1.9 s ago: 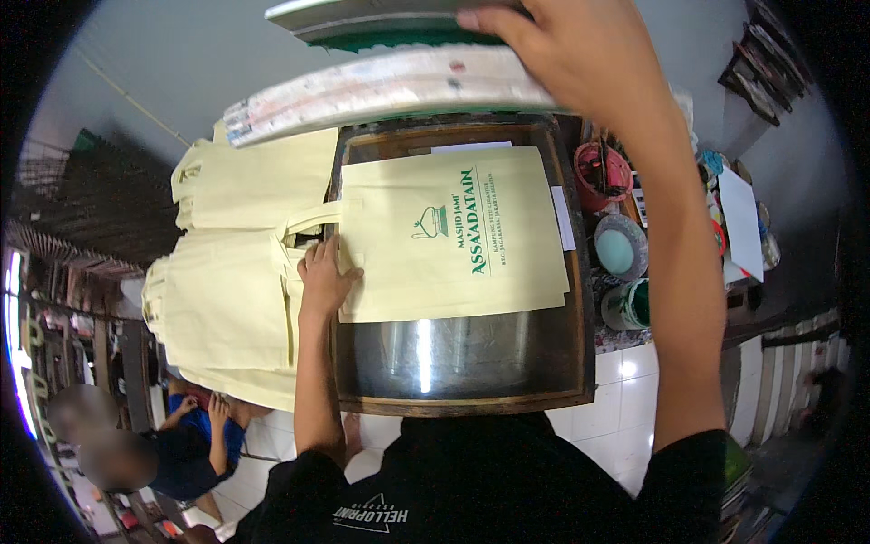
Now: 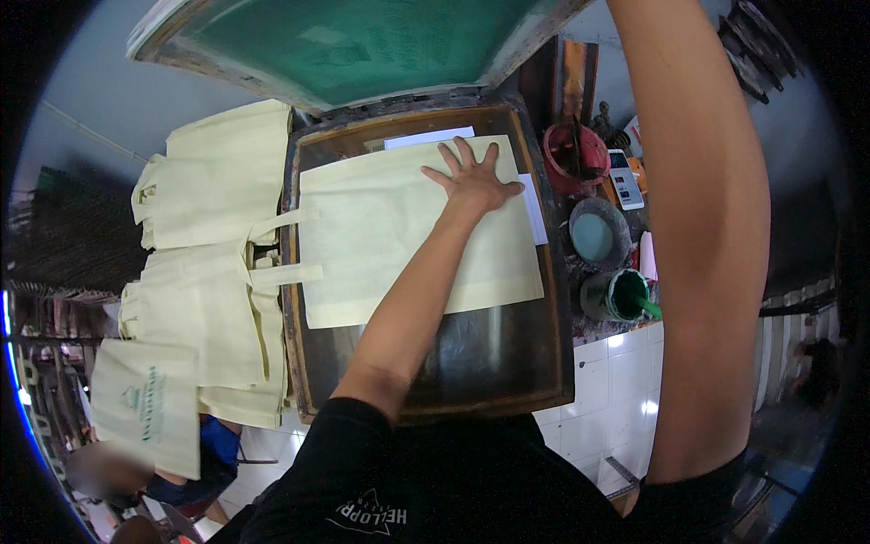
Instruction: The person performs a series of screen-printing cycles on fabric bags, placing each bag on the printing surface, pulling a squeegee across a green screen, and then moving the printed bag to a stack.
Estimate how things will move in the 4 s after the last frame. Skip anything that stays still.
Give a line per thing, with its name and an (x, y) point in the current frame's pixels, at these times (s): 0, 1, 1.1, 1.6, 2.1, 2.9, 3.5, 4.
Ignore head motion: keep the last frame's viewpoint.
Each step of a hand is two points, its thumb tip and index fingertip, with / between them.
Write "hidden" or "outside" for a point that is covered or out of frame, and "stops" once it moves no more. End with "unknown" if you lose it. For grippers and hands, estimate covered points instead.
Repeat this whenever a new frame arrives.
screen-printing frame with green mesh: hidden (408, 230) (405, 230) (405, 228) (398, 230) (398, 230) (398, 230) (341, 138)
metal squeegee: hidden (419, 286) (418, 294) (411, 229) (404, 121) (397, 219) (423, 317) (312, 43)
cream fabric tote bag: (419, 234) (311, 253) stops
left hand: (523, 188)/(491, 145) (428, 353)/(436, 365) (426, 353)/(434, 364) (427, 355)/(433, 366) (415, 348)/(434, 348) (371, 230)/(361, 223) (386, 354)/(328, 307) (317, 261)/(278, 234)

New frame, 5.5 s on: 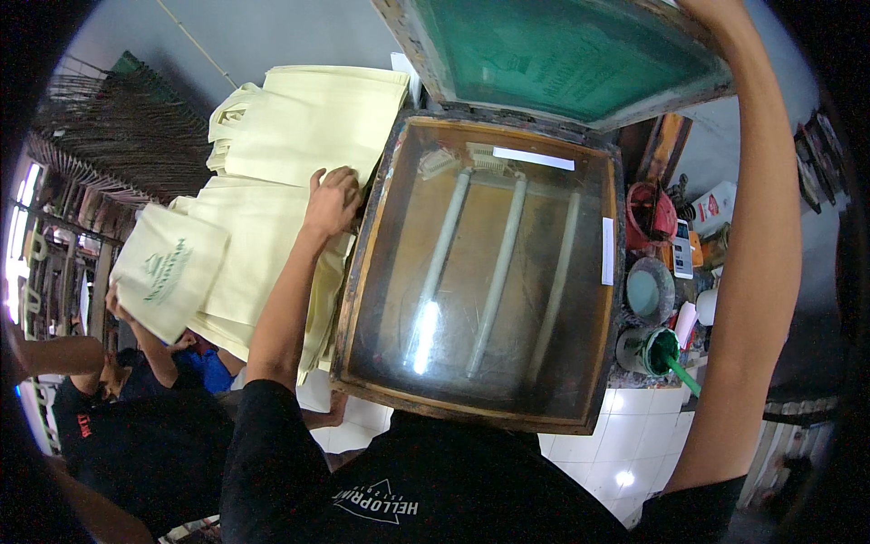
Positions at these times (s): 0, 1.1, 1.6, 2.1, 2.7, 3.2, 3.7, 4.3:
screen-printing frame with green mesh: (557, 52) (535, 55) (520, 52) (520, 53) (540, 51) (509, 226) (507, 225) (506, 232)
metal squeegee: hidden hidden hidden hidden hidden (513, 264) (486, 320) (505, 142)
cream fabric tote bag: (252, 265) (486, 244) (491, 240) (497, 243) (496, 238) (387, 225) stops
left hand: (354, 194)/(352, 178) (575, 335)/(582, 309) (588, 234)/(579, 188) (597, 238)/(582, 190) (601, 234)/(580, 173) (468, 339)/(475, 340) (474, 350)/(472, 364) (459, 353)/(472, 358)
right hand: outside outside outside outside outside (550, 289)/(567, 282) (514, 326)/(535, 319) (528, 152)/(538, 139)

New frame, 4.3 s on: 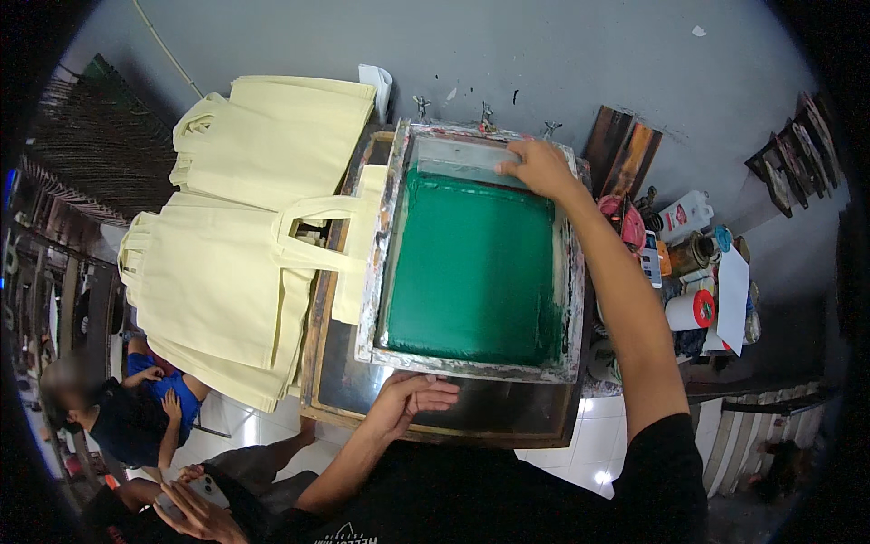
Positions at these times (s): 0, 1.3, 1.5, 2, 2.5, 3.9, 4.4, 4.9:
screen-printing frame with green mesh: (476, 252) (479, 250) (479, 250) (483, 242) (514, 87) (494, 59) (499, 60) (467, 153)
metal squeegee: (476, 159) (460, 318) (454, 340) (470, 345) outside hidden hidden (537, 72)
cream fabric tote bag: (353, 245) (353, 245) (353, 245) (353, 245) (465, 259) (140, 366) stops
cream fabric tote bag: hidden hidden hidden hidden hidden (449, 258) (454, 257) (361, 247)
left hand: (432, 376)/(445, 380) (423, 318)/(423, 307) (419, 348)/(419, 329) (411, 365)/(327, 313) (359, 275)/(345, 242) (565, 248)/(549, 200) (570, 251)/(552, 200) (542, 263)/(538, 221)
right hand: (499, 169)/(510, 156) (474, 330)/(507, 318) (480, 349)/(504, 341) (519, 357)/(520, 340) (612, 20)/(633, 36) outside outside (597, 114)/(602, 110)

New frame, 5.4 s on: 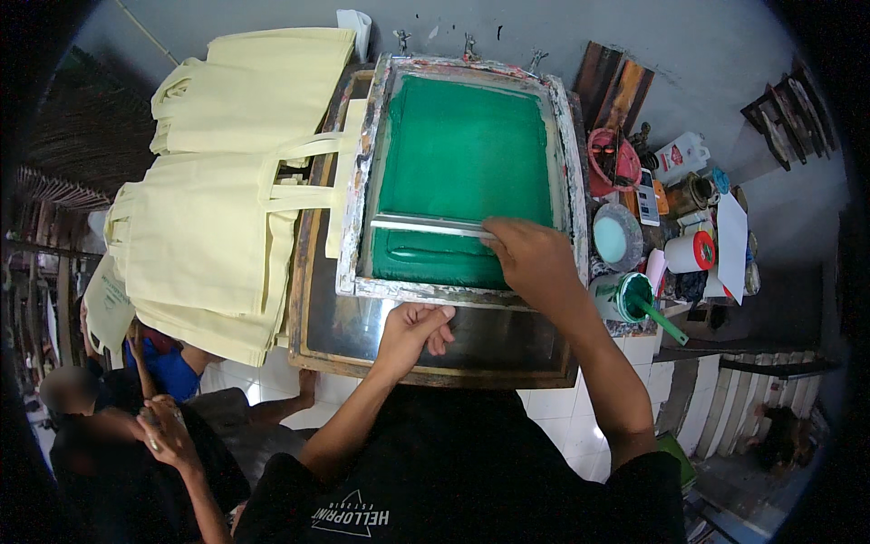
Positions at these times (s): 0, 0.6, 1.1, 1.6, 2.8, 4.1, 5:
screen-printing frame with green mesh: (464, 177) (464, 179) (463, 182) (463, 182) (473, 152) outside outside
metal squeegee: (455, 227) (455, 159) (455, 79) (454, 111) (461, 246) hidden hidden
cream fabric tote bag: (343, 184) (343, 184) (343, 184) (343, 184) (343, 184) (187, 207) (54, 303)
left hand: (448, 308)/(447, 331) (447, 315)/(449, 327) (435, 308)/(453, 316) (424, 104)/(424, 88) (391, 294)/(302, 224) (118, 187)/(113, 189) (301, 170)/(287, 132)
right hand: (494, 250)/(492, 234) (488, 169)/(492, 159) (475, 81)/(492, 73) (468, 122)/(494, 116) (522, 265)/(517, 237) outside unknown

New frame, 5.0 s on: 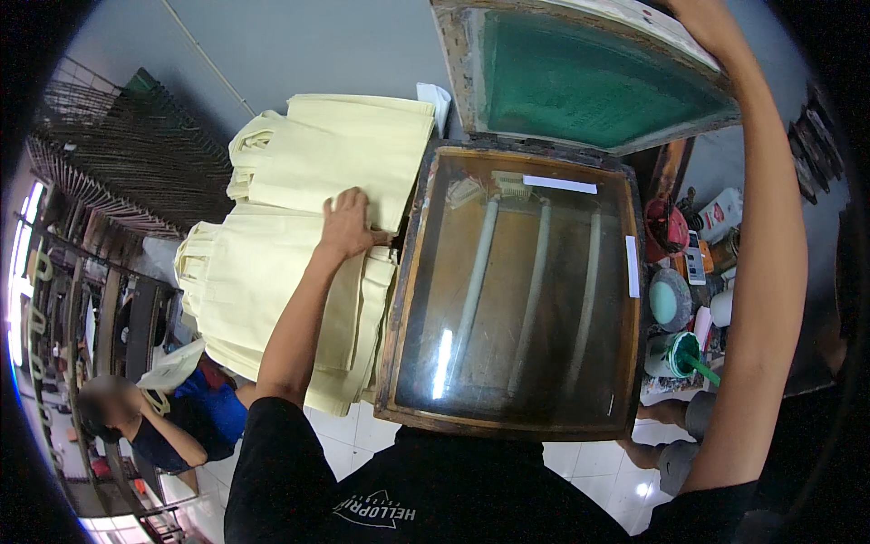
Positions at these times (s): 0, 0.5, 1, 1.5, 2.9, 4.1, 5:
screen-printing frame with green mesh: (585, 75) (582, 77) (582, 78) (569, 75) (559, 76) (552, 82) (574, 103)
cream fabric tote bag: (279, 286) (272, 302) (265, 298) (272, 307) (504, 274) (509, 270) (517, 267)
cream fabric tote bag: hidden hidden hidden hidden (528, 348) (579, 343) (579, 343)
left hand: (380, 241)/(365, 203) (357, 252)/(344, 228) (355, 249)/(340, 224) (282, 250)/(290, 232) (476, 208)/(486, 193) (616, 255)/(597, 208) (627, 235)/(600, 186)
right hand: outside outside outside outside outside outside (622, 19)/(620, 15)

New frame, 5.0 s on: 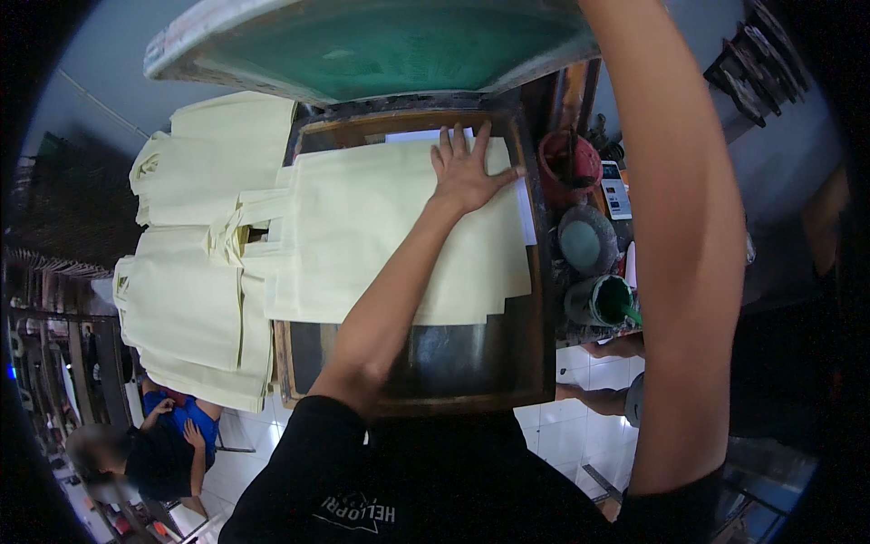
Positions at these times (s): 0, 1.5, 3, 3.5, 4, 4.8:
screen-printing frame with green mesh: (387, 48) (407, 217) (407, 217) (371, 165) (390, 31) (385, 27)
metal squeegee: hidden (394, 124) (414, 310) (354, 86) hidden hidden
cream fabric tote bag: (405, 231) (296, 236) (296, 236) (296, 236) (402, 222) (203, 294)
cream fabric tote bag: (469, 306) (469, 306) (469, 306) (469, 306) (469, 306) (392, 232)
left hand: (517, 178)/(481, 130) (395, 359)/(414, 358) (368, 347)/(331, 294) (300, 254)/(276, 220) (305, 242)/(291, 239) (487, 212)/(467, 161)
right hand: outside (412, 122)/(428, 112) (444, 318)/(451, 308) (430, 110)/(463, 93) outside outside

